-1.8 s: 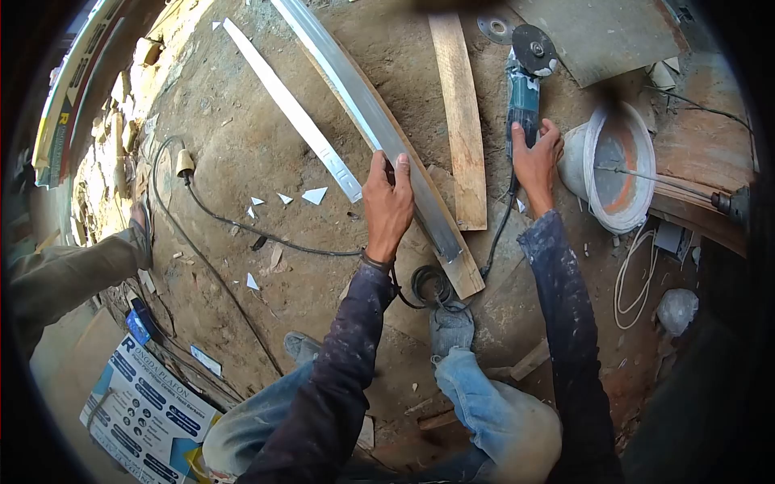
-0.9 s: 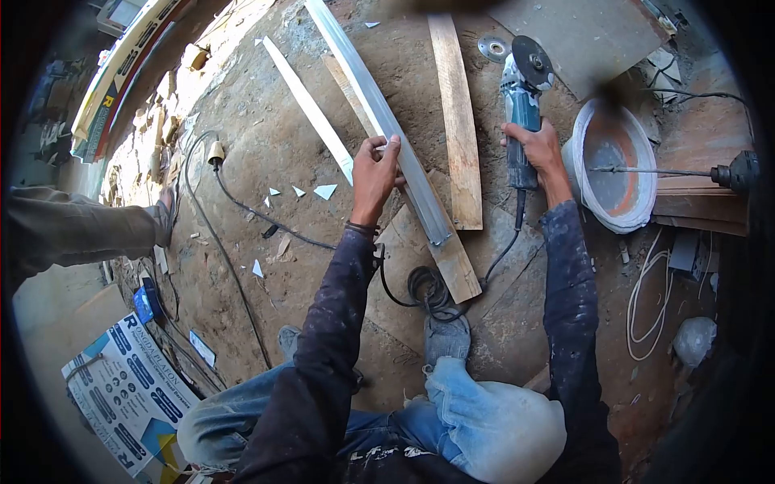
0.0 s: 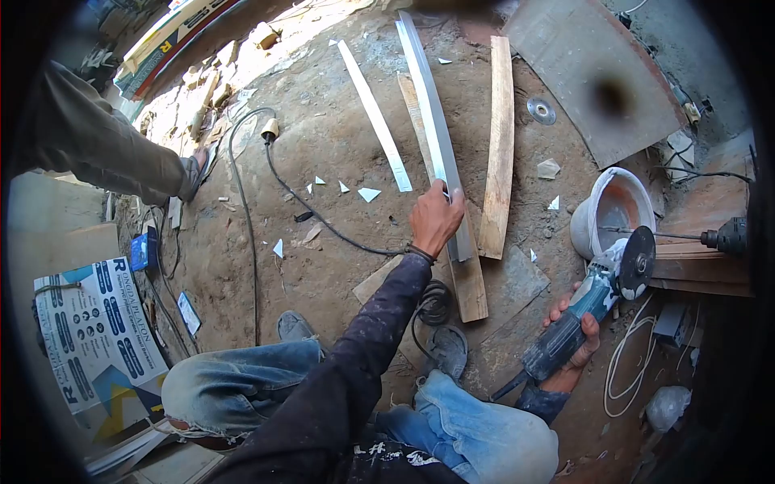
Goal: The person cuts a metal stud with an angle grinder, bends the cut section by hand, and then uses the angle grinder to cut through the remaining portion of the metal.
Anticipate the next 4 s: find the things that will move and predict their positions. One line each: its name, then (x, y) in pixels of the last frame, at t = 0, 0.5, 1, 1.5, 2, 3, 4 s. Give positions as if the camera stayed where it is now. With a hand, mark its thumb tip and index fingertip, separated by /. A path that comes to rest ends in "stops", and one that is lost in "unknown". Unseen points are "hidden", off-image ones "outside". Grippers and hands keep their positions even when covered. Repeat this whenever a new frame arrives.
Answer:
teal angle grinder: (590, 300) (590, 300) (525, 226) (549, 264) (561, 279) (556, 275) (537, 346)
long silver metal stud: (436, 127) (443, 170) (443, 181) (443, 181) (443, 181) (443, 181) (456, 202)
left hand: (458, 187)/(441, 188) (474, 251)/(460, 250) (512, 282)/(477, 271) (535, 303)/(524, 315) (548, 316)/(529, 317) (529, 306)/(509, 303) (456, 188)/(450, 192)
right hand: (592, 312)/(576, 278) (590, 309)/(578, 279) (517, 220)/(516, 216) (589, 268)/(537, 257) (592, 284)/(558, 264) (548, 261)/(543, 264) (523, 350)/(527, 344)

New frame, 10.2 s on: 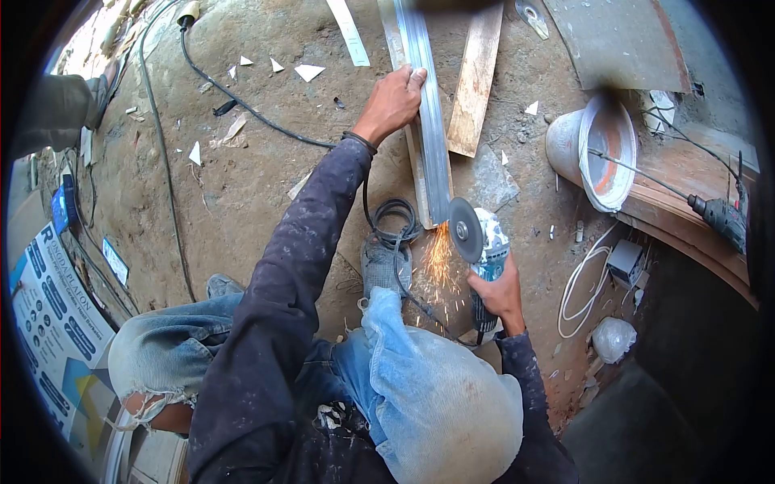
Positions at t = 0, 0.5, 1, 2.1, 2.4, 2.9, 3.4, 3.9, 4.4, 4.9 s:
teal angle grinder: (488, 260) (489, 254) (490, 246) (489, 237) (490, 231) (489, 225) (490, 219) (491, 213) (492, 205) (491, 203)
right hand: (470, 269)/(488, 238) (470, 263)/(487, 232) (472, 255)/(488, 227) (470, 247)/(485, 222) (471, 239)/(486, 217) (470, 236)/(486, 209) (471, 231)/(485, 205) (472, 224)/(487, 197) (471, 216)/(488, 191) (471, 214)/(487, 188)

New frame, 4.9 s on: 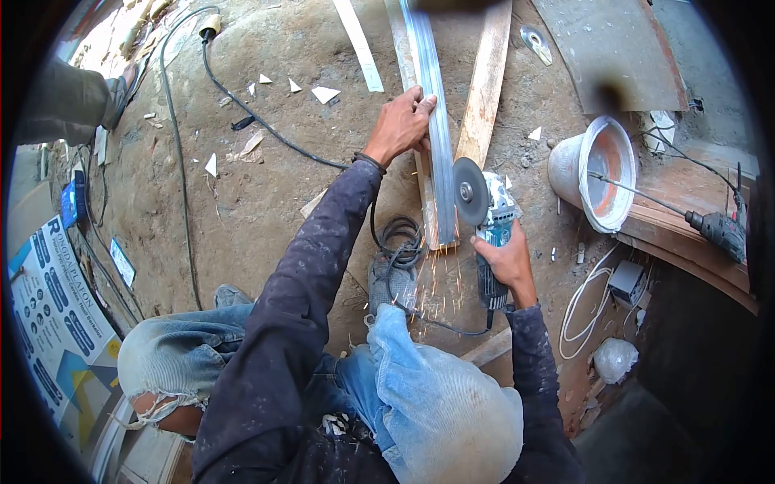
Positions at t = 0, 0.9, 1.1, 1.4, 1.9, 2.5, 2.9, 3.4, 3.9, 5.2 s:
teal angle grinder: (494, 225) (495, 210) (495, 207) (496, 202) (495, 198) (495, 190) (496, 186) (514, 180) (553, 203) (498, 176)
long silver metal stud: (437, 115) (437, 113) (437, 112) (438, 112) (438, 112) (437, 110) (438, 110) (439, 105) (436, 88) (433, 89)
right hand: (475, 236)/(491, 211) (478, 221)/(490, 199) (478, 218)/(492, 195) (479, 213)/(493, 189) (477, 208)/(492, 185) (476, 199)/(488, 181) (477, 196)/(492, 173) (493, 191)/(505, 174) (542, 200)/(544, 196) (481, 185)/(493, 166)

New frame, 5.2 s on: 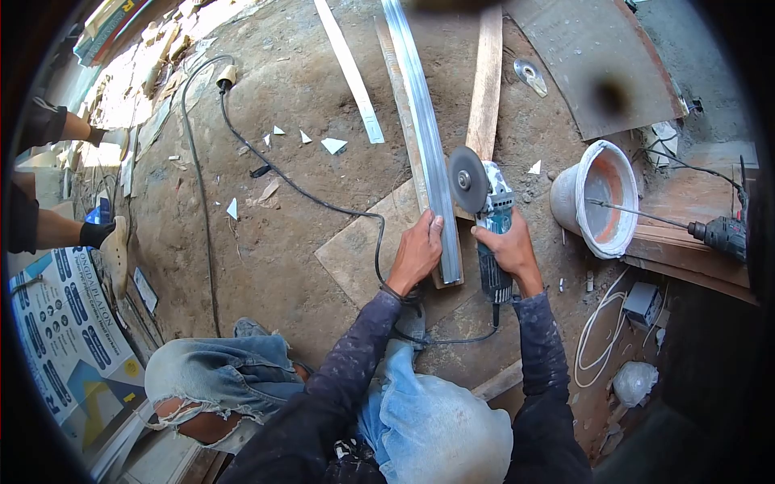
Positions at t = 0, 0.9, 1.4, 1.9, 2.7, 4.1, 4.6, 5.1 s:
teal angle grinder: (493, 215) (492, 213) (492, 212) (491, 208) (490, 200) (486, 184) (485, 175) (485, 169)

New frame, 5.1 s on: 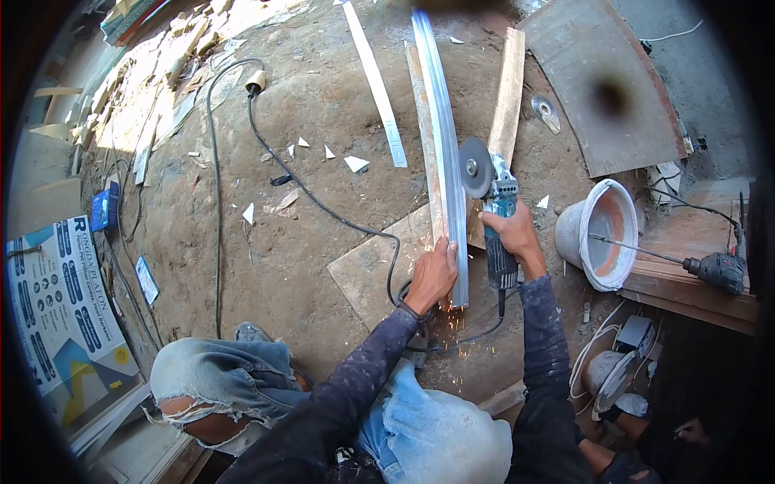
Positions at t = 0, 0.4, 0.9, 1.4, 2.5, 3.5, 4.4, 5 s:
teal angle grinder: (499, 201) (499, 195) (498, 190) (496, 184) (495, 163) (494, 153) (507, 132) (559, 196)
left hand: (452, 242)/(447, 245) (453, 242)/(446, 244) (454, 243)/(446, 244) (453, 244)/(446, 244) (453, 242)/(446, 243) (452, 243)/(446, 245) (453, 241)/(446, 247) (461, 189)/(444, 188)
right hand: (483, 210)/(493, 198) (483, 204)/(492, 191) (481, 199)/(493, 186) (480, 193)/(491, 180) (479, 173)/(488, 160) (478, 161)/(485, 153) (491, 140)/(495, 140) (547, 199)/(547, 198)

